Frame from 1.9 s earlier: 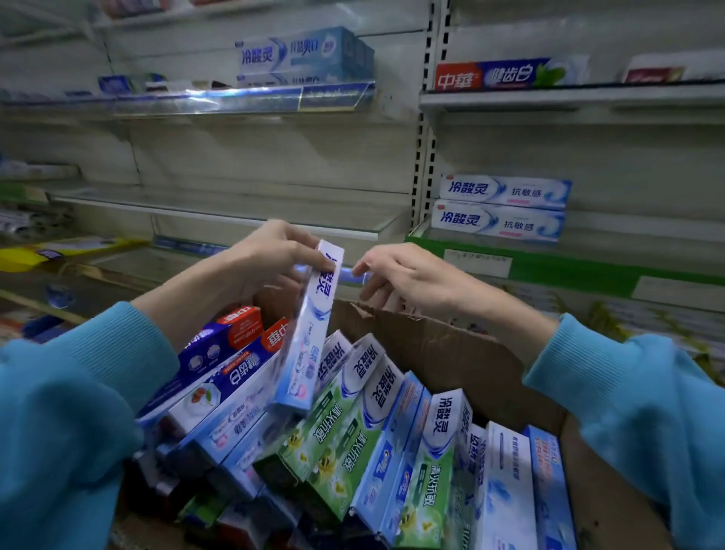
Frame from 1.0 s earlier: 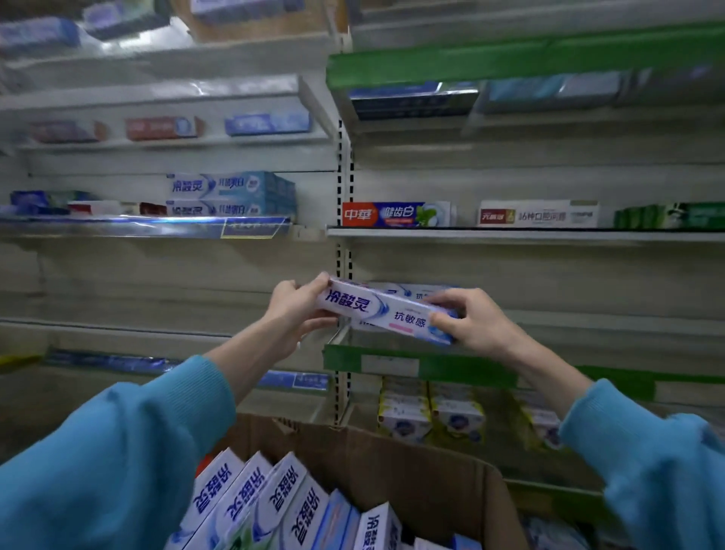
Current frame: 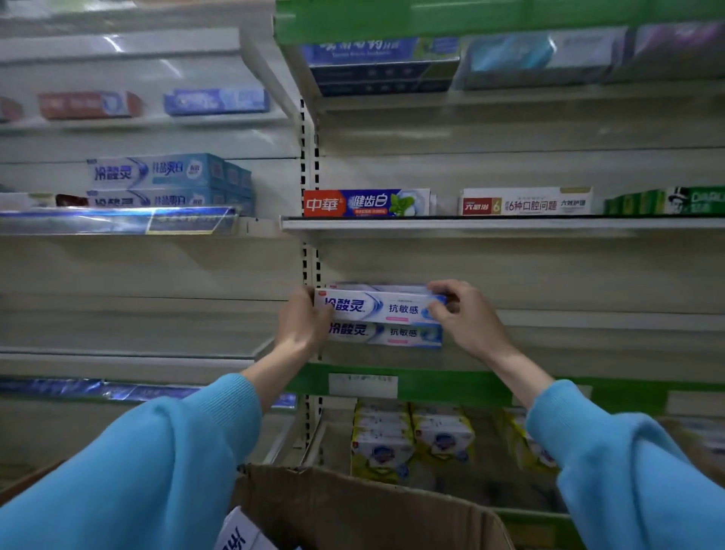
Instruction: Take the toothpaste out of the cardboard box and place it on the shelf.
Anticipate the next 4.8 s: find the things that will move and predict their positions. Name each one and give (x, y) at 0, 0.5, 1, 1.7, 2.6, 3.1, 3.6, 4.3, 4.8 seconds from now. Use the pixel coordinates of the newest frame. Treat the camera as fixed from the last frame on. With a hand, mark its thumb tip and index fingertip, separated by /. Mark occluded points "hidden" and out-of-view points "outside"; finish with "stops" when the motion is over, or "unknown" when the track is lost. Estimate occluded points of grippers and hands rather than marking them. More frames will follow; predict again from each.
left hand: (330, 302)/(326, 300) (338, 304)/(329, 299) (328, 311)/(330, 305) (309, 308)/(316, 305) (164, 520)/(149, 521) outside (138, 549)/(155, 538) outside/(136, 540) (74, 415)/(93, 419)
right hand: (430, 301)/(428, 286) (436, 301)/(434, 288) (441, 308)/(438, 306) (439, 303)/(431, 305) outside outside outside outside outside/(156, 536)

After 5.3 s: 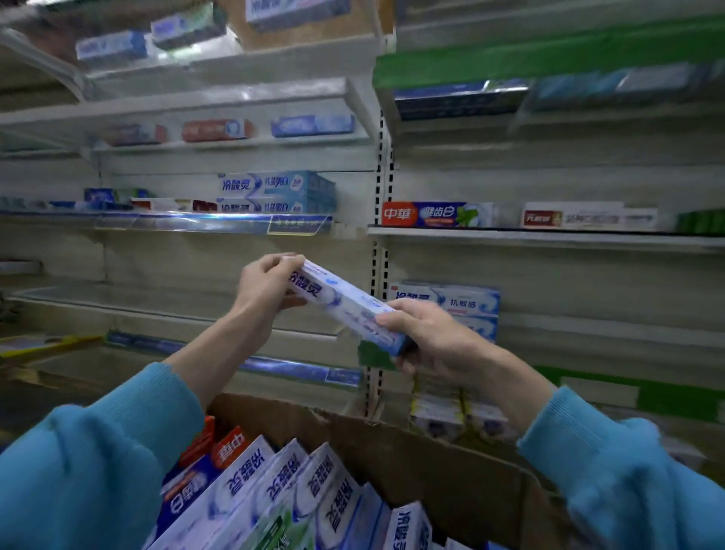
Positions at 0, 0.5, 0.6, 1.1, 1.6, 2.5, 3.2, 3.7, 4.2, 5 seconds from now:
white and blue toothpaste box: (346, 304) (435, 293) (434, 296) (446, 278) (443, 300) (443, 329) stops
left hand: (301, 261)/(303, 259) (379, 277)/(381, 285) (379, 281)/(379, 289) (393, 271)/(390, 263) (390, 294)/(390, 290) (393, 317)/(395, 323) (378, 318)/(362, 308) (288, 402)/(279, 398) (258, 479)/(272, 442) (295, 449)/(286, 459)
right hand: (373, 318)/(371, 323) (484, 279)/(469, 298) (481, 296)/(475, 302) (492, 282)/(496, 282) (489, 306)/(499, 307) (484, 328)/(492, 337) (466, 323)/(491, 315) (314, 394)/(325, 380) (288, 454)/(291, 440) (289, 463)/(293, 455)

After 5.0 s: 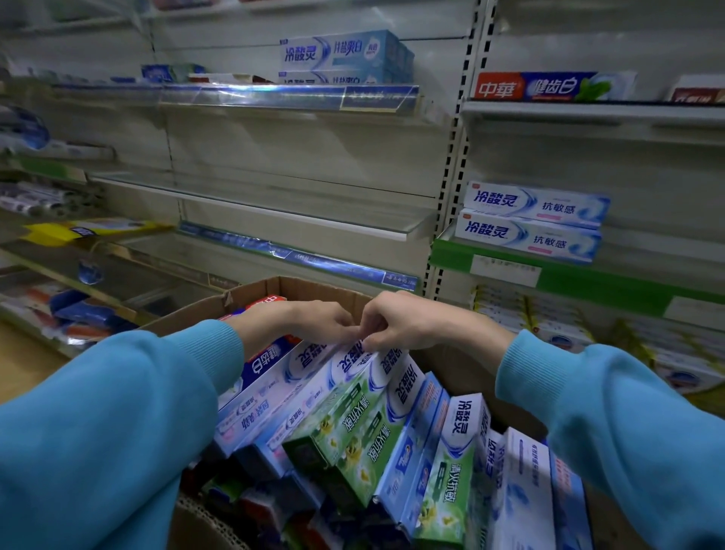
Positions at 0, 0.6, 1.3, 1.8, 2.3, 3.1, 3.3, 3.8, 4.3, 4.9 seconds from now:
white and blue toothpaste box: (304, 406) (292, 420) (281, 428) (292, 355) (403, 224) (544, 186) (551, 178) (536, 200) stops
left hand: (362, 334)/(351, 343) (341, 382)/(356, 349) (334, 380)/(341, 349) (331, 283)/(337, 278) (362, 170)/(344, 176) (473, 170)/(460, 184) (480, 162)/(464, 169) (471, 191)/(470, 190) (470, 201)/(471, 194) (469, 213)/(470, 201)
right hand: (359, 344)/(362, 339) (365, 343)/(366, 338) (366, 342)/(365, 338) (364, 292)/(363, 303) (430, 248)/(426, 217) (611, 207)/(631, 190) (618, 196)/(634, 186) (607, 218)/(604, 211) (610, 217)/(616, 205) (606, 223)/(609, 224)

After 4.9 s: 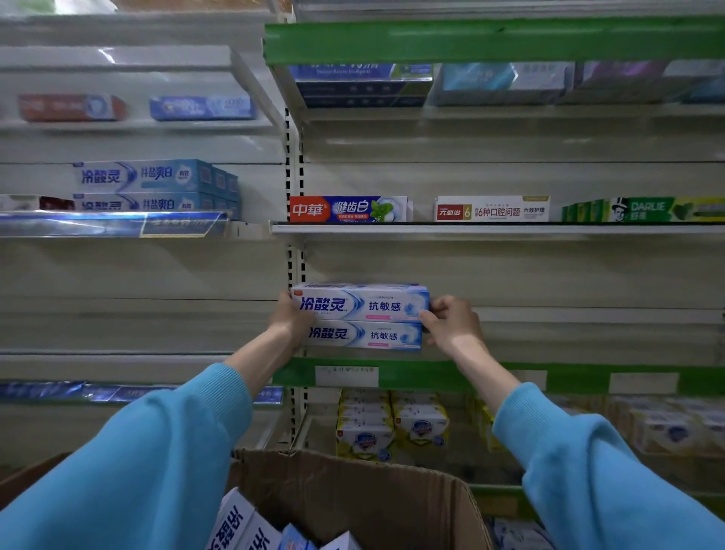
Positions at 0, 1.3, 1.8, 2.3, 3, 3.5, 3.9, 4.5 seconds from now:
white and blue toothpaste box: (360, 303) (361, 304) (361, 304) (371, 297) (496, 298) (487, 314) (488, 315) (496, 319)
left hand: (310, 318)/(309, 305) (213, 321)/(228, 317) (269, 306)/(274, 301) (308, 295)/(313, 292) (446, 303)/(435, 294) (448, 313)/(439, 315) (451, 317)/(435, 311) (462, 322)/(449, 319)
right hand: (422, 312)/(424, 312) (443, 315)/(439, 300) (427, 320)/(440, 299) (427, 309)/(428, 301) (553, 309)/(548, 311) (539, 319)/(543, 318) (543, 320)/(543, 321) (549, 325)/(547, 322)

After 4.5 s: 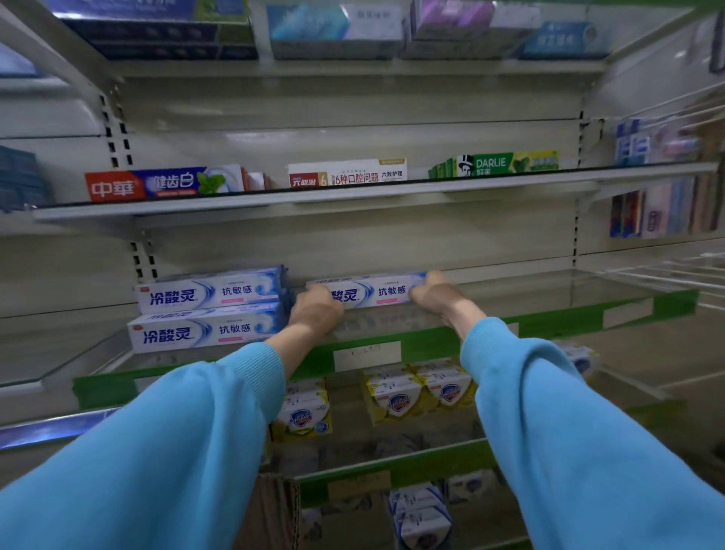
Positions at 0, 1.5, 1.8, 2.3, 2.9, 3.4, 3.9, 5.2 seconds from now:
green and white toothpaste box: outside outside outside outside (87, 361) (222, 328) (408, 284) (503, 287)
left hand: (327, 300)/(318, 298) outside outside outside (28, 336)/(48, 347) (153, 325)/(156, 328) (348, 278)/(335, 280) (467, 308)/(462, 310)
right hand: (415, 291)/(417, 288) outside outside outside (211, 341)/(220, 325) (313, 305)/(333, 290) (475, 272)/(479, 270) (522, 295)/(527, 270)

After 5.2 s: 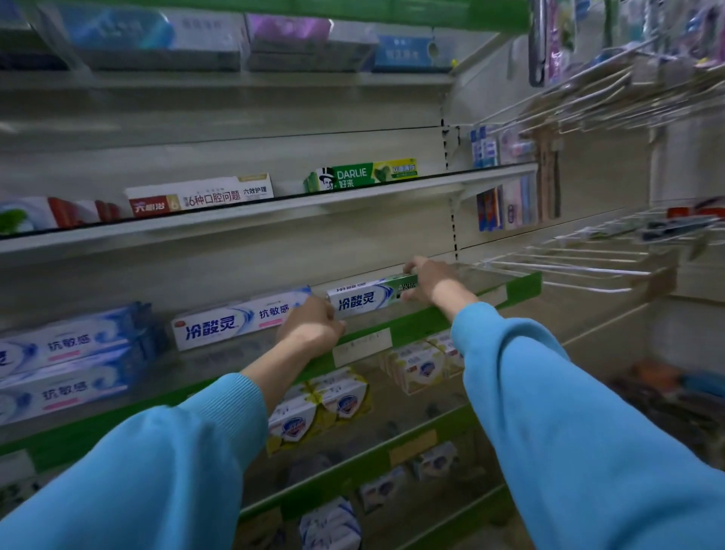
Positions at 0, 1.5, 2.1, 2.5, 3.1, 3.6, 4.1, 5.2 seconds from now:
green and white toothpaste box: (374, 295) (358, 288) stops
left hand: (345, 321)/(342, 323) (312, 312)/(318, 313) outside outside outside outside outside (232, 299)/(214, 297)
right hand: (399, 299)/(404, 273) (311, 315)/(319, 292) outside outside outside outside outside (349, 264)/(361, 246)

